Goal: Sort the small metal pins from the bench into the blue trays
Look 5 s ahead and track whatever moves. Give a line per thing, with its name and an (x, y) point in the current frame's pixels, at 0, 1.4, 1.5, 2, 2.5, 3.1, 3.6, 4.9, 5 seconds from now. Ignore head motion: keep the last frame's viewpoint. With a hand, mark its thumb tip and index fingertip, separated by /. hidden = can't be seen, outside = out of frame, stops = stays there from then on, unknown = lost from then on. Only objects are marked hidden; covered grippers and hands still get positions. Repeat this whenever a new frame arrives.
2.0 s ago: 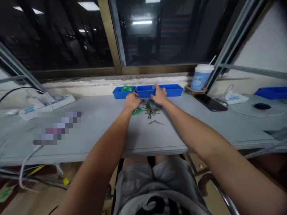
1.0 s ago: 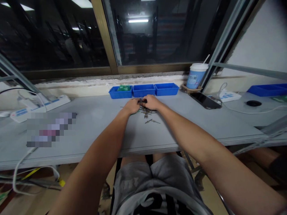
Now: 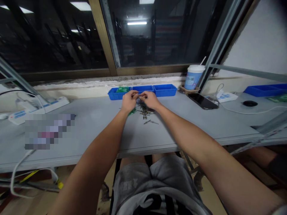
green plastic packet: (133, 111) (133, 111) (133, 111) (133, 111) (133, 111) (133, 111) (130, 111) (138, 95) (138, 94)
clear plastic bag: (139, 96) (140, 93) (140, 93) (145, 88) (151, 89) hidden hidden hidden hidden
left hand: (137, 94)/(139, 93) (139, 94)/(139, 96) (138, 94)/(138, 97) (135, 94)/(134, 93) (134, 99)/(136, 97) (132, 104)/(133, 104) (137, 111)/(130, 109) (139, 97)/(137, 94) (139, 96)/(136, 93)
right hand: (140, 98)/(139, 98) (141, 95)/(141, 92) (141, 95)/(141, 90) (145, 96)/(145, 86) (145, 99)/(148, 88) (142, 103)/(143, 103) (141, 103)/(142, 103) (142, 97)/(143, 97) (141, 96)/(143, 95)

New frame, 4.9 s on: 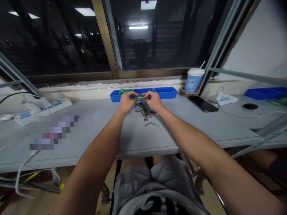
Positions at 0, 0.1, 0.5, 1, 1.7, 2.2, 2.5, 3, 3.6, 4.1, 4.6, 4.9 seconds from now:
green plastic packet: (139, 97) (139, 97) (141, 95) (130, 89) (123, 92) stops
green plastic packet: hidden hidden hidden hidden hidden hidden hidden (144, 106) (143, 101) (142, 98) (143, 97) (139, 96)
left hand: (140, 100)/(138, 97) (140, 99)/(138, 95) (142, 98)/(138, 92) (129, 93)/(128, 90) (125, 99)/(118, 92) (124, 97)/(120, 91) (132, 101)/(130, 98) (146, 107)/(143, 106) (145, 102)/(146, 99) (142, 101)/(142, 97) (143, 99)/(140, 94) (136, 96)/(136, 95)
right hand: (143, 99)/(144, 99) (142, 99)/(144, 98) (144, 97)/(145, 93) (145, 96)/(148, 92) (142, 102)/(144, 97) (141, 104)/(142, 100) (143, 105)/(146, 101) (145, 109)/(145, 106) (144, 97)/(145, 96) (144, 99)/(144, 99) (144, 97)/(148, 95) (145, 97)/(147, 95)

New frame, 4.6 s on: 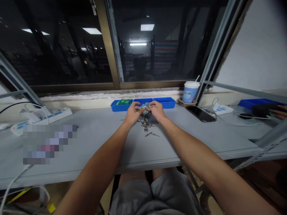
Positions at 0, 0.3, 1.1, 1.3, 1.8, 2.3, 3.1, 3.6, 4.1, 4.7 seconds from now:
green plastic packet: (144, 107) (140, 106) (113, 98) (124, 102) stops
small clear parts bag: hidden hidden hidden hidden hidden (144, 114) (144, 113) (143, 111) (145, 109) (163, 103)
left hand: (144, 109)/(141, 105) (137, 106)/(137, 105) (123, 106)/(116, 101) (125, 107)/(119, 103) (123, 107)/(117, 102) (135, 112)/(132, 112) (146, 111)/(146, 110) (142, 108)/(143, 109) (142, 107)/(142, 108) (130, 112)/(131, 110)
right hand: (145, 107)/(149, 106) (146, 107)/(148, 105) (147, 112)/(147, 109) (147, 113)/(146, 109) (149, 113)/(148, 112) (144, 116)/(144, 113) (146, 112)/(144, 113) (144, 107)/(144, 113) (145, 106)/(145, 107) (159, 109)/(159, 100)

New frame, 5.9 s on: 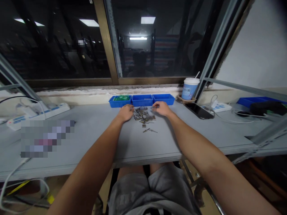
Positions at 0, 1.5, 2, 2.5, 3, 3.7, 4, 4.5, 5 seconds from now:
small clear parts bag: hidden (143, 109) (146, 109) (162, 100) hidden hidden hidden hidden hidden
left hand: (133, 108)/(134, 107) (141, 108)/(141, 110) (143, 108)/(142, 99) (141, 106)/(137, 97) (142, 109)/(136, 100) (144, 113)/(141, 109) (144, 113)/(141, 108) (141, 111)/(144, 106) (142, 106)/(144, 106)
right hand: (153, 109)/(152, 107) (144, 106)/(145, 109) (147, 107)/(145, 106) (155, 109)/(160, 98) (155, 108)/(159, 97) (143, 110)/(144, 112) (144, 114)/(144, 115) (144, 108)/(143, 110) (144, 104)/(145, 110)

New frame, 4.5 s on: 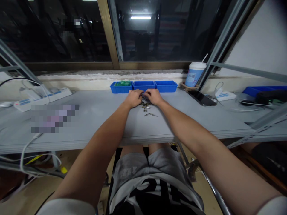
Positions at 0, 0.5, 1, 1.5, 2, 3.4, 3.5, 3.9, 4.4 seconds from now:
small clear parts bag: (144, 96) (145, 93) (144, 92) (163, 86) hidden hidden hidden hidden hidden
small clear parts bag: hidden hidden hidden hidden hidden (145, 95) (144, 95) (151, 91) (161, 86)
left hand: (142, 97)/(145, 92) (143, 91)/(145, 92) (142, 89)/(142, 92) (136, 94)/(136, 91) (137, 97)/(138, 97) (143, 93)/(143, 96) (142, 92)/(142, 96) (141, 94)/(141, 91) (140, 99)/(141, 99)
right hand: (145, 94)/(144, 96) (144, 89)/(146, 96) (143, 90)/(145, 92) (158, 93)/(160, 84) (158, 93)/(160, 83) (144, 90)/(147, 96) (143, 91)/(145, 93) (152, 92)/(151, 88) (156, 95)/(158, 85)

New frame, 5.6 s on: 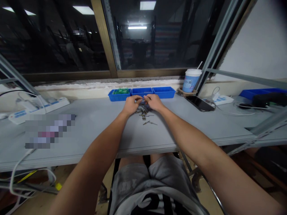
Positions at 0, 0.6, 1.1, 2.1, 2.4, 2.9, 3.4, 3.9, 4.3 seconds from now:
small clear parts bag: (143, 101) (150, 99) hidden hidden hidden hidden hidden hidden hidden
small clear parts bag: hidden hidden hidden (141, 104) (141, 104) (142, 102) (143, 99) (144, 99) (158, 94)
left hand: (141, 100)/(143, 99) (139, 100)/(137, 94) (137, 102)/(136, 100) (141, 107)/(141, 104) (140, 105)/(141, 104) (141, 103)/(143, 99) (141, 99)/(143, 98) (140, 99)/(142, 96) (138, 101)/(139, 98)
right hand: (144, 97)/(145, 103) (149, 96)/(148, 93) (157, 100)/(158, 91) (146, 108)/(144, 110) (145, 106)/(143, 107) (143, 101)/(144, 102) (143, 95)/(146, 100) (143, 97)/(145, 97) (154, 101)/(155, 91)

